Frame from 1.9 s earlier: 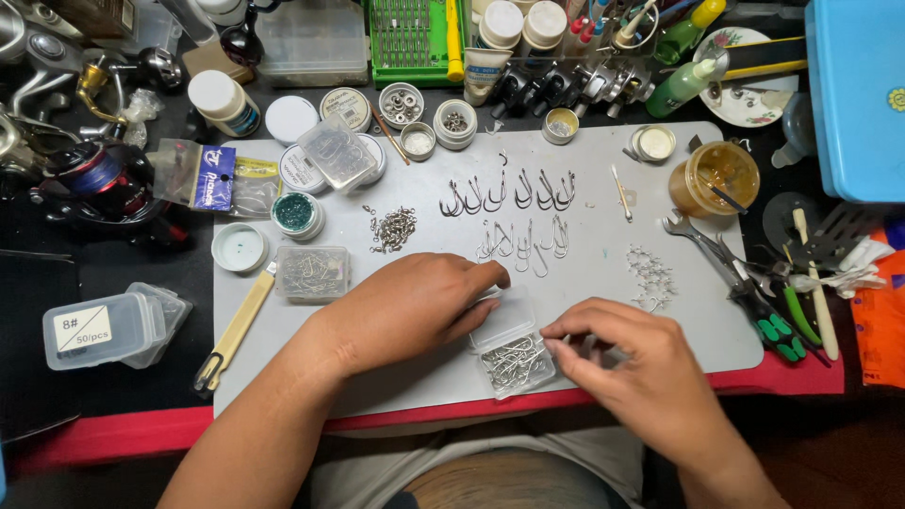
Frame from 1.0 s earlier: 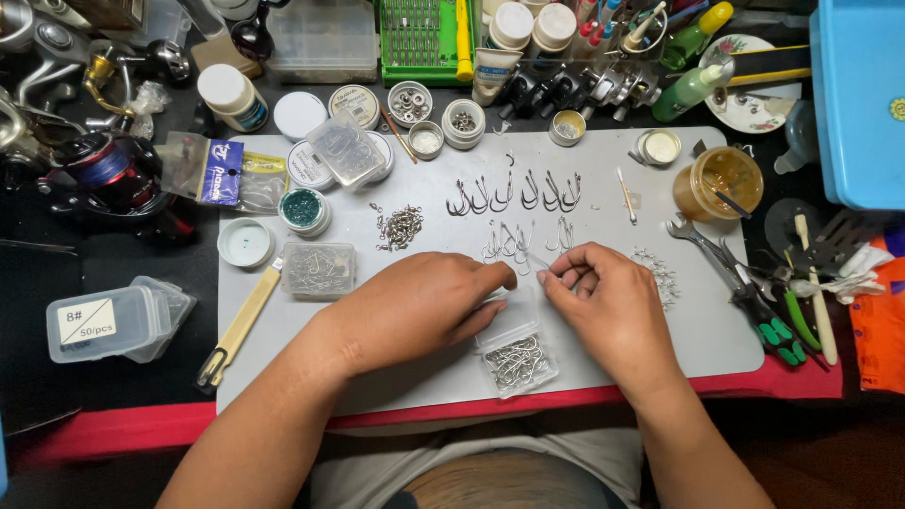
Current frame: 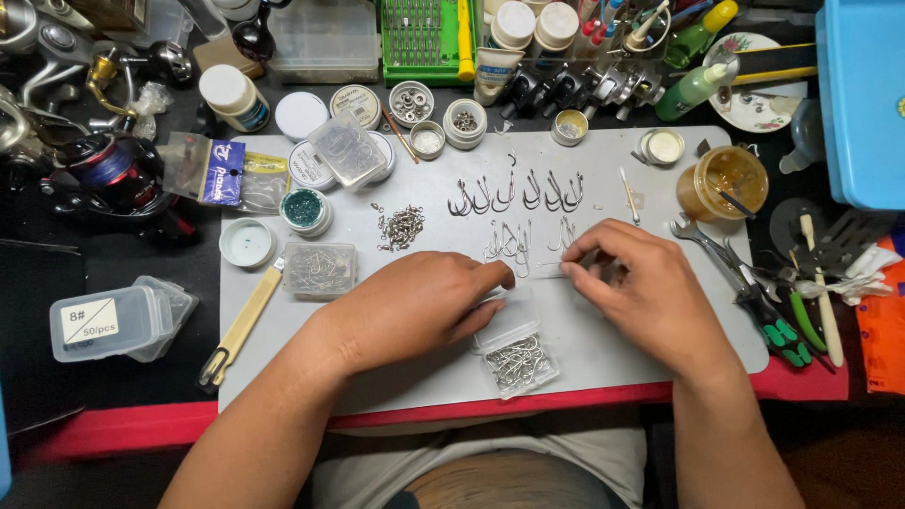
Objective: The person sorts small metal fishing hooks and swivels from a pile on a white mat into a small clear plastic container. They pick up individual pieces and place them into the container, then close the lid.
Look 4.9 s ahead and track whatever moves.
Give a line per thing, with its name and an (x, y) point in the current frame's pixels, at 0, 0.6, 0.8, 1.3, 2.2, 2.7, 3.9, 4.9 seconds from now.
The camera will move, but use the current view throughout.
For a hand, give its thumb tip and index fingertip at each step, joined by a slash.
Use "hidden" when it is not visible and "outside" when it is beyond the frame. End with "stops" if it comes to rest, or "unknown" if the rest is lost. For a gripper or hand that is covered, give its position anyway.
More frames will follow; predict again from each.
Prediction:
silver fishing hook: (552, 270) (547, 372) hidden hidden hidden hidden hidden hidden
silver fishing hook: (522, 264) (522, 264) (522, 264) (523, 264) (535, 337) hidden hidden hidden
silver fishing hook: hidden hidden hidden hidden (571, 245) (571, 245) (572, 242) (531, 380)
right hand: (571, 272)/(569, 265) (556, 387)/(555, 374) (547, 389)/(548, 377) (534, 274)/(539, 269) (541, 342)/(549, 334) (551, 378)/(540, 364) (584, 256)/(583, 248) (551, 394)/(537, 379)

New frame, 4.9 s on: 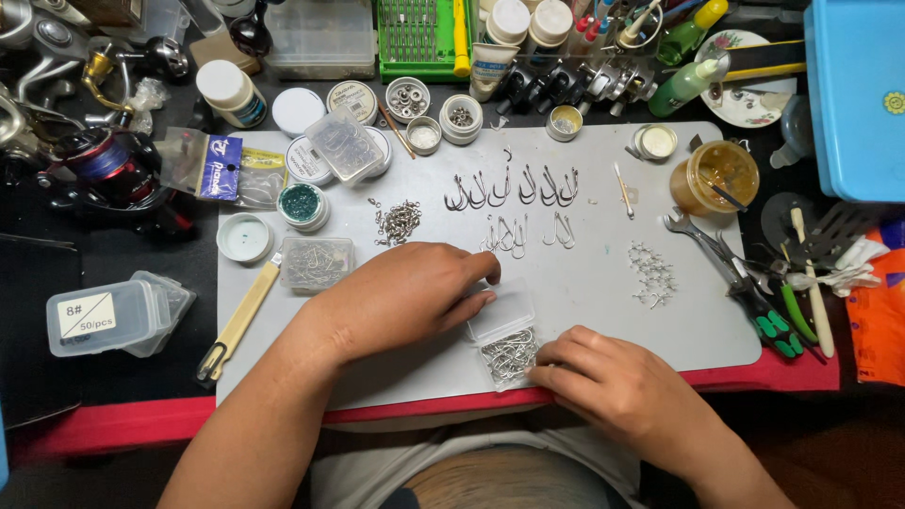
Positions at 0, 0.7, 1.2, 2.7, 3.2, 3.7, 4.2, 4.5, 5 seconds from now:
silver fishing hook: (566, 235) (561, 236) (549, 311) hidden hidden hidden hidden hidden hidden
silver fishing hook: hidden hidden (562, 226) (563, 224) (540, 344) hidden hidden hidden hidden
silver fishing hook: hidden hidden (546, 234) (546, 234) (546, 234) (546, 234) (548, 231) (548, 234) (530, 347)
left hand: (493, 298)/(486, 286) (479, 299)/(474, 288) (490, 300)/(476, 289) (479, 299)/(472, 288) (491, 300)/(473, 291) (488, 302)/(469, 292) (476, 301)/(469, 291) (474, 301)/(468, 291) (487, 303)/(468, 294)
right hand: (544, 386)/(530, 372) (567, 250)/(575, 245) (561, 321)/(565, 311) (583, 242)/(584, 235) (549, 357)/(554, 357) (548, 354)/(545, 337) (550, 241)/(563, 238) (559, 254)/(563, 245) (545, 354)/(547, 352)

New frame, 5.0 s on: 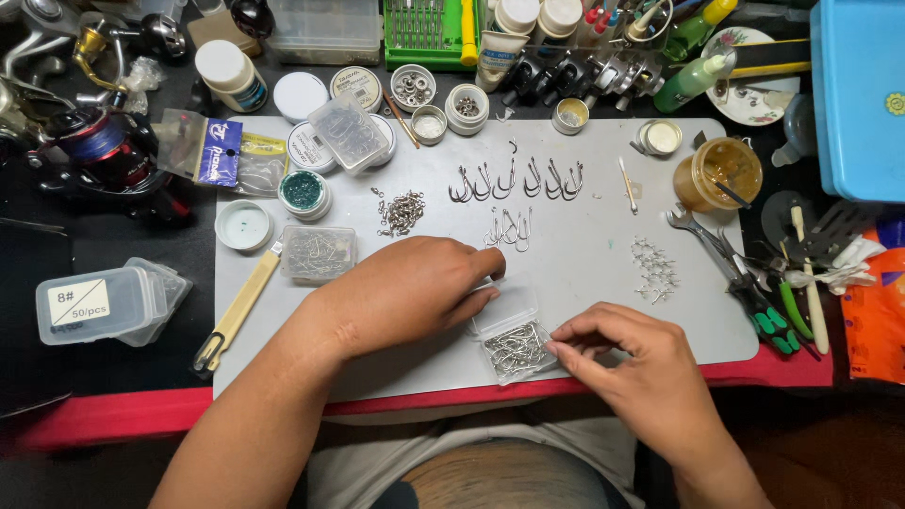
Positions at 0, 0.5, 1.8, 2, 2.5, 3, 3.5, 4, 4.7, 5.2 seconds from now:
silver fishing hook: hidden hidden hidden (497, 242) (493, 242) (495, 243) (515, 238) (529, 359) hidden hidden
left hand: (494, 297)/(474, 287) (495, 297)/(477, 287) (479, 243)/(454, 248) (475, 237)/(453, 239) (469, 233)/(446, 236) (465, 233)/(444, 234) (457, 227)/(447, 227) (501, 268)/(468, 269) (471, 249)/(460, 254) (465, 246)/(460, 247)
right hand: (551, 349)/(554, 347) (550, 332)/(548, 315) (547, 352)/(552, 357) (546, 341)/(547, 340) (519, 255)/(514, 245) (519, 249)/(514, 244) (529, 237)/(530, 237) (537, 363)/(547, 370) (560, 254)/(563, 251) (538, 236)/(542, 237)

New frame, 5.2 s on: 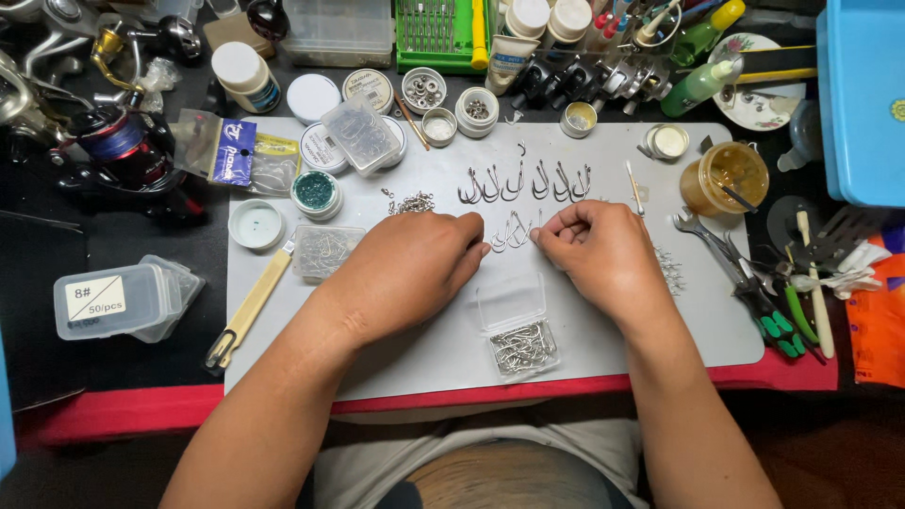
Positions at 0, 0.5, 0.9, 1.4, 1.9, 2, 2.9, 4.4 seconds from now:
silver fishing hook: (536, 228) (568, 262) (516, 345) hidden hidden hidden hidden hidden
left hand: (476, 248)/(470, 249) (475, 246)/(469, 247) (485, 249)/(459, 253) (510, 282)/(477, 277) (507, 277)/(472, 273) (508, 279)/(474, 272) (471, 243)/(466, 242) (465, 236)/(459, 230)
right hand: (546, 239)/(550, 241) (577, 275)/(578, 266) (532, 358)/(523, 340) (547, 347)/(539, 328) (537, 344)/(531, 335) (537, 347)/(524, 335) (544, 237)/(530, 235) (545, 246)/(549, 248)

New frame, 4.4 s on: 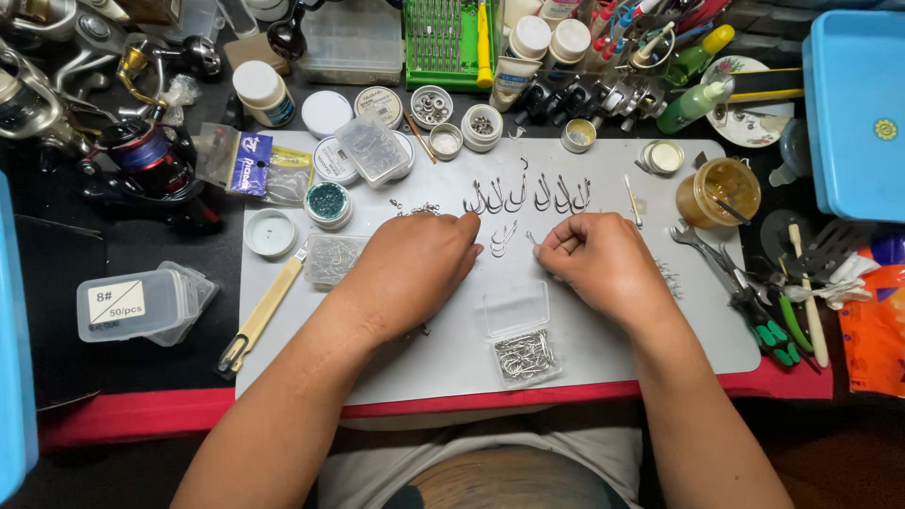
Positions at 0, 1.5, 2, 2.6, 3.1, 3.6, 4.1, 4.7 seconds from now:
left hand: (470, 245)/(463, 239) (484, 249)/(493, 244) (522, 222)/(520, 228) (487, 315)/(483, 322) (501, 294)/(494, 287) (487, 281)/(486, 276) (493, 286)/(492, 281) (490, 288)/(491, 281)
right hand: (546, 256)/(549, 257) (563, 184)/(573, 185) (564, 217)/(558, 198) (542, 348)/(566, 336) (559, 243)/(558, 227) (540, 245)/(532, 229) (540, 244)/(534, 231) (545, 236)/(550, 232)

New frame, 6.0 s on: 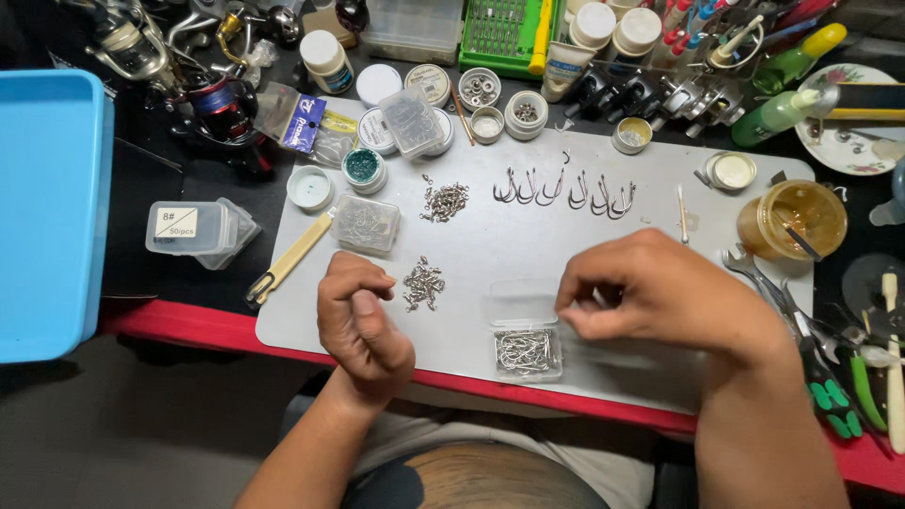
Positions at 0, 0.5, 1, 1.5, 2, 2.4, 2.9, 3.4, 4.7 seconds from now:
small clear box of silver hooks: (527, 352) (527, 352) (557, 371) (558, 373) (425, 307) (345, 295) (330, 296) stops
clear box labelled 8# 50/pcs: (187, 226) (187, 226) (187, 226) (187, 226) (187, 226) (187, 226) (182, 225) (377, 323) (531, 363)
left hand: (362, 294)/(383, 287) (520, 315)/(509, 257) (587, 432)/(581, 360) (541, 392)/(599, 370) (450, 337)/(414, 270) (352, 323)/(333, 268) (205, 263)/(199, 192) (419, 351)/(367, 266) (544, 383)/(555, 316)
right hand: (569, 323)/(566, 322) (594, 215)/(602, 218) (707, 132)/(708, 156) (751, 118)/(741, 148) (696, 132)/(696, 166) (643, 148)/(648, 169) (609, 171)/(617, 184) (572, 200)/(582, 222) (557, 392)/(549, 365)

